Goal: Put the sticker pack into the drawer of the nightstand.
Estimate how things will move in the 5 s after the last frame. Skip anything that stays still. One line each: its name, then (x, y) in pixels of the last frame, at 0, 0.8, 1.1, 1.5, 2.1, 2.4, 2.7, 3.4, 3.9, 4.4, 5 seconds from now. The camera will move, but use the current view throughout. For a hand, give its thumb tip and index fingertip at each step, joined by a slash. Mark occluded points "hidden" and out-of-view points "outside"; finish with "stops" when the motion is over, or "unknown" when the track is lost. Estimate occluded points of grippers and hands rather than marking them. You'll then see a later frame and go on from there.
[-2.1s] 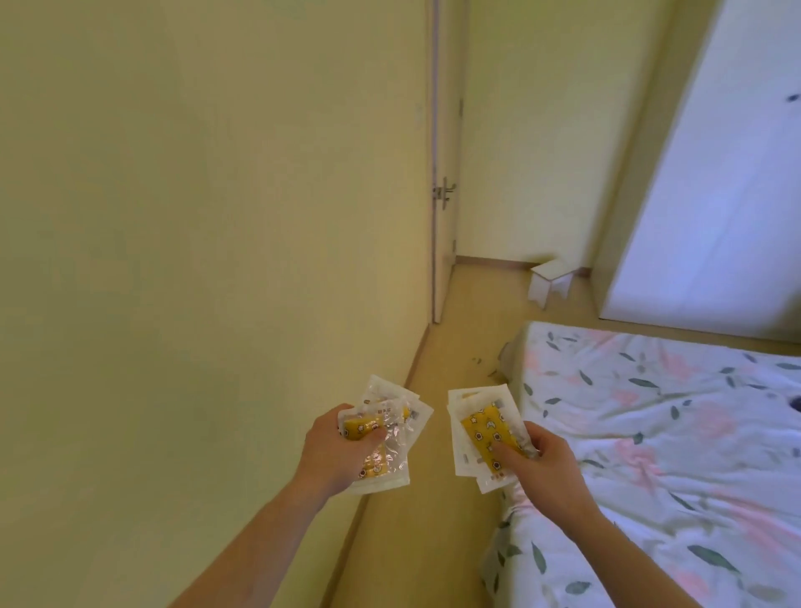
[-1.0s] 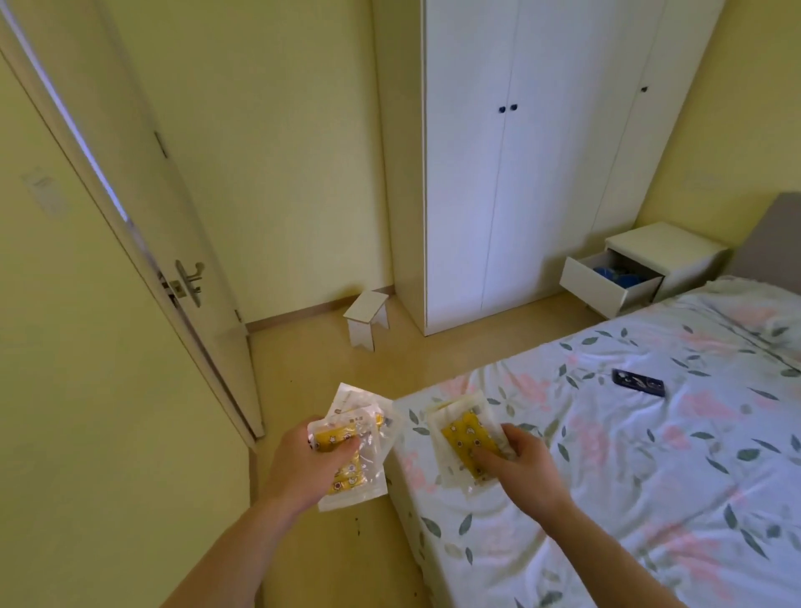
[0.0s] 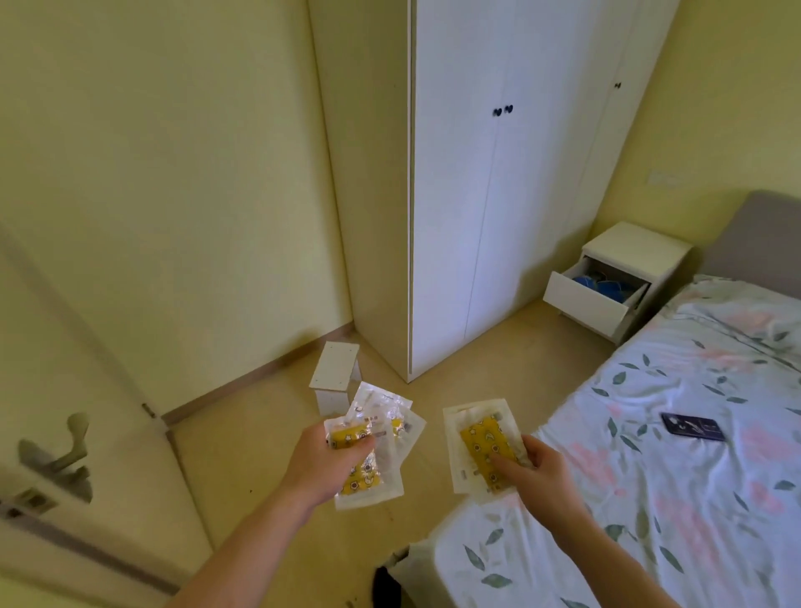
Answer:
bunch of yellow sticker packs: (372, 445) (420, 276) (439, 244) (504, 230) (560, 215) (572, 211) (582, 214) (595, 243) (589, 273) (586, 278) (577, 283)
bunch of yellow sticker packs: (486, 448) (480, 287) (494, 247) (548, 242) (627, 226) (638, 226) (643, 229) (630, 263) (609, 295) (612, 290) (605, 297)
left hand: (373, 440)/(373, 437) (423, 271)/(423, 270) (441, 241)/(442, 239) (506, 225)/(506, 226) (564, 211)/(561, 213) (576, 208)/(573, 209) (585, 212)/(582, 214) (597, 243)/(592, 245) (590, 273)/(588, 273) (587, 278)/(584, 279) (575, 283)/(574, 282)
right hand: (491, 456)/(492, 449) (480, 289)/(482, 288) (494, 249)/(497, 249) (548, 243)/(551, 243) (629, 227)/(628, 229) (640, 226)/(640, 228) (646, 228)/(647, 230) (634, 263)/(633, 264) (611, 296)/(607, 296) (618, 292)/(613, 292) (611, 297)/(608, 300)

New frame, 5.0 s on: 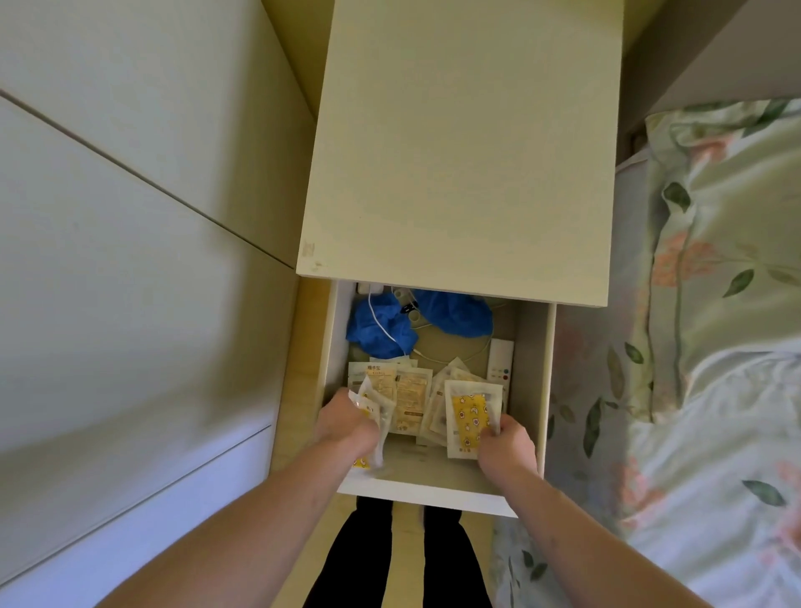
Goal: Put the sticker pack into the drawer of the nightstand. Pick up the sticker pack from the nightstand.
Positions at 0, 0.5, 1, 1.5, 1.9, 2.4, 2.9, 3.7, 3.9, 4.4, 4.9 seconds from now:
bunch of yellow sticker packs: (373, 422) (396, 427) (386, 418) (375, 396) (374, 396) (374, 396) hidden hidden hidden hidden hidden
bunch of yellow sticker packs: (472, 419) (474, 415) (481, 410) (475, 415) (489, 423) (489, 423) hidden hidden hidden hidden hidden
left hand: (368, 419)/(363, 404) (394, 409)/(384, 399) (381, 403)/(384, 387) (376, 407)/(364, 369) (366, 445)/(378, 395) outside/(528, 578) unknown
right hand: (490, 427)/(482, 419) (471, 427)/(477, 411) (497, 407)/(496, 401) (474, 434)/(493, 410) (539, 492)/(523, 436) outside unknown

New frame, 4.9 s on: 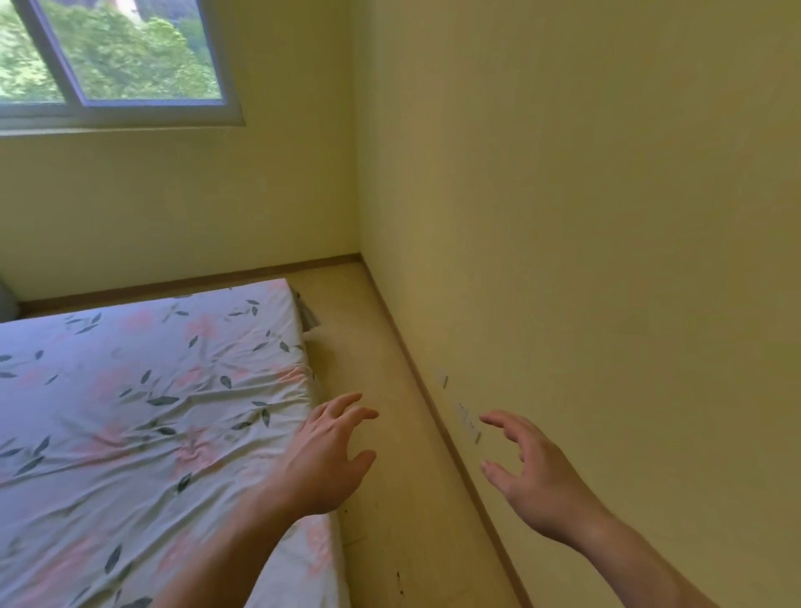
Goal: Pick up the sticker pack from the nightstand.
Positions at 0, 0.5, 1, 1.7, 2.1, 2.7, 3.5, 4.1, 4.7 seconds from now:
left hand: (379, 445)/(382, 404) (308, 364)/(293, 332) (305, 228)/(295, 207) (274, 172)/(258, 158) (232, 156)/(218, 145) (211, 128)/(200, 120) (117, 130)/(99, 125) outside outside
right hand: (480, 461)/(478, 415) (405, 323)/(393, 291) (357, 211)/(348, 189) (303, 145)/(290, 131) (268, 130)/(255, 120) (235, 115)/(223, 106) (127, 109)/(107, 101) (14, 113)/outside outside

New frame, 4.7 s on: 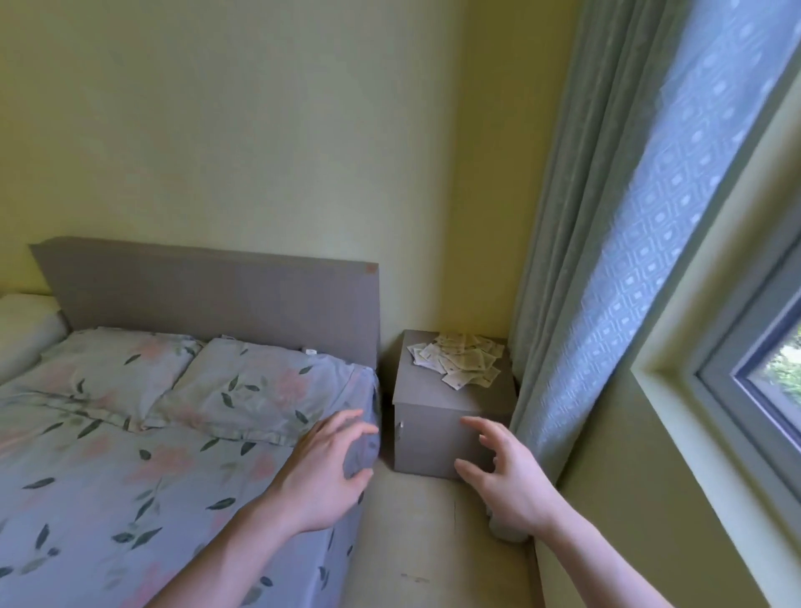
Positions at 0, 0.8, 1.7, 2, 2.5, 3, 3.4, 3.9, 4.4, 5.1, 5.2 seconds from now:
bunch of white-backed sticker packs: hidden (459, 377) (459, 377) (463, 377) (446, 358) (454, 336) (451, 340) (427, 325) (405, 327) (418, 319) (422, 318)
bunch of white-backed sticker packs: hidden (472, 359) (472, 359) (473, 355) (482, 363) (488, 352) (489, 355) (468, 337) (447, 340) (457, 331) (459, 333)
left hand: (371, 463)/(379, 425) (439, 336)/(441, 326) (461, 369)/(448, 366) (462, 380)/(448, 375) (436, 355)/(433, 358) (446, 327)/(446, 329) (449, 331)/(442, 331) (424, 324)/(422, 324) (396, 323)/(396, 324) (411, 316)/(409, 317) (414, 314)/(412, 317)
right hand: (458, 463)/(461, 420) (491, 333)/(494, 321) (477, 349)/(486, 347) (464, 355)/(482, 355) (488, 363)/(487, 364) (495, 349)/(492, 350) (496, 350)/(492, 351) (474, 332)/(471, 334) (454, 336)/(454, 335) (464, 328)/(463, 327) (466, 328)/(466, 328)

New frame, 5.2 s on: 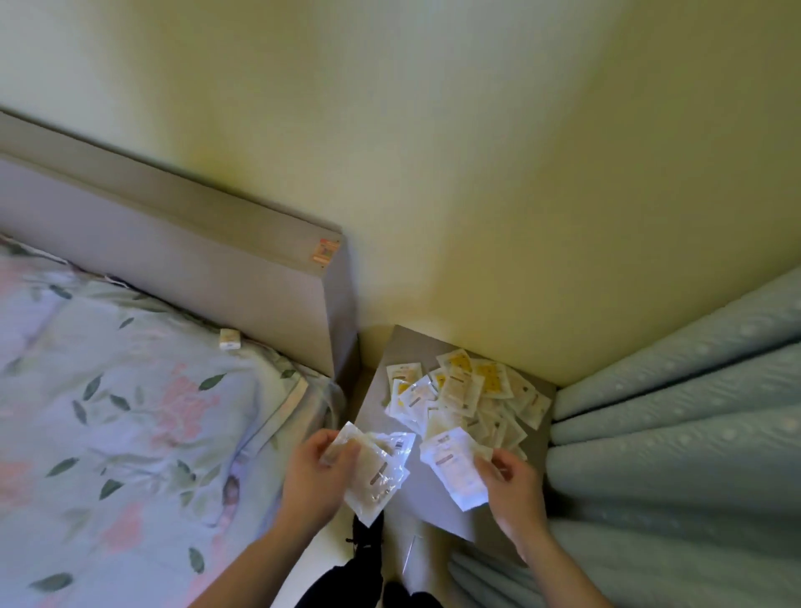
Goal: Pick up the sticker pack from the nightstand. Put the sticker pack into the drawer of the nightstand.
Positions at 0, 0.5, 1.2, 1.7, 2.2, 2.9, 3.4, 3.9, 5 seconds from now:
bunch of white-backed sticker packs: (372, 469) outside hidden hidden hidden hidden hidden hidden hidden
bunch of white-backed sticker packs: (459, 468) outside hidden hidden hidden hidden hidden hidden hidden
left hand: (359, 447)/(353, 456) outside unknown
right hand: (478, 466)/(477, 473) (421, 602)/(426, 605) unknown

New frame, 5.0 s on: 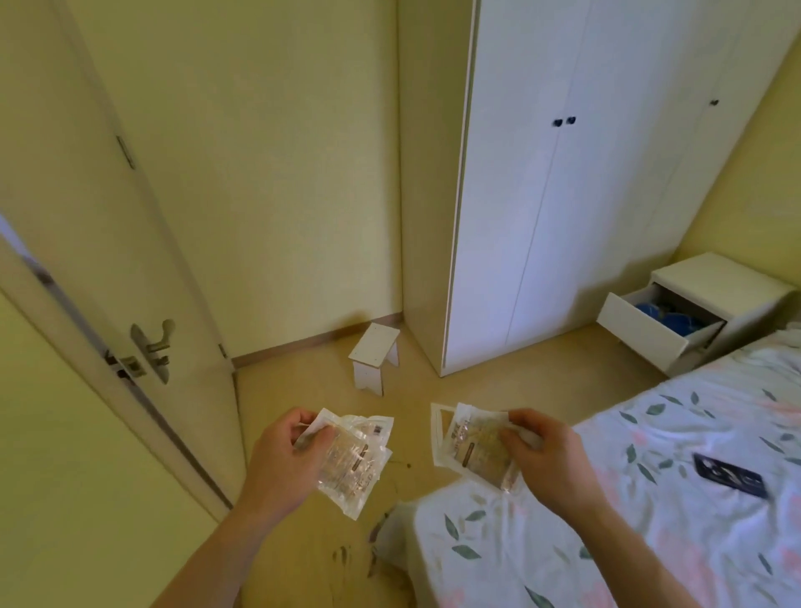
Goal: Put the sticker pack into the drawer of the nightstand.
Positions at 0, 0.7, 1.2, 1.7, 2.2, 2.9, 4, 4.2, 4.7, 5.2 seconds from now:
bunch of white-backed sticker packs: (349, 459) (382, 301) (439, 252) (510, 234) (569, 220) (631, 223) (649, 272) (648, 281) (646, 291) (645, 299)
bunch of white-backed sticker packs: (476, 445) (453, 319) (502, 260) (566, 245) (615, 241) (688, 240) (689, 294) (677, 311) (669, 328) (679, 319)
left hand: (332, 425)/(334, 429) (377, 280)/(377, 281) (437, 235)/(444, 235) (507, 221)/(517, 221) (565, 211)/(571, 212) (624, 214)/(629, 216) (643, 267)/(647, 268) (642, 276)/(646, 277) (640, 286)/(644, 287) (637, 293)/(640, 295)
right hand: (509, 428)/(500, 420) (475, 311)/(470, 302) (519, 253)/(517, 249) (582, 241)/(581, 237) (632, 239)/(631, 235) (707, 238)/(703, 235) (702, 294)/(695, 293) (688, 310)/(681, 310) (683, 330)/(675, 329) (692, 320)/(688, 321)

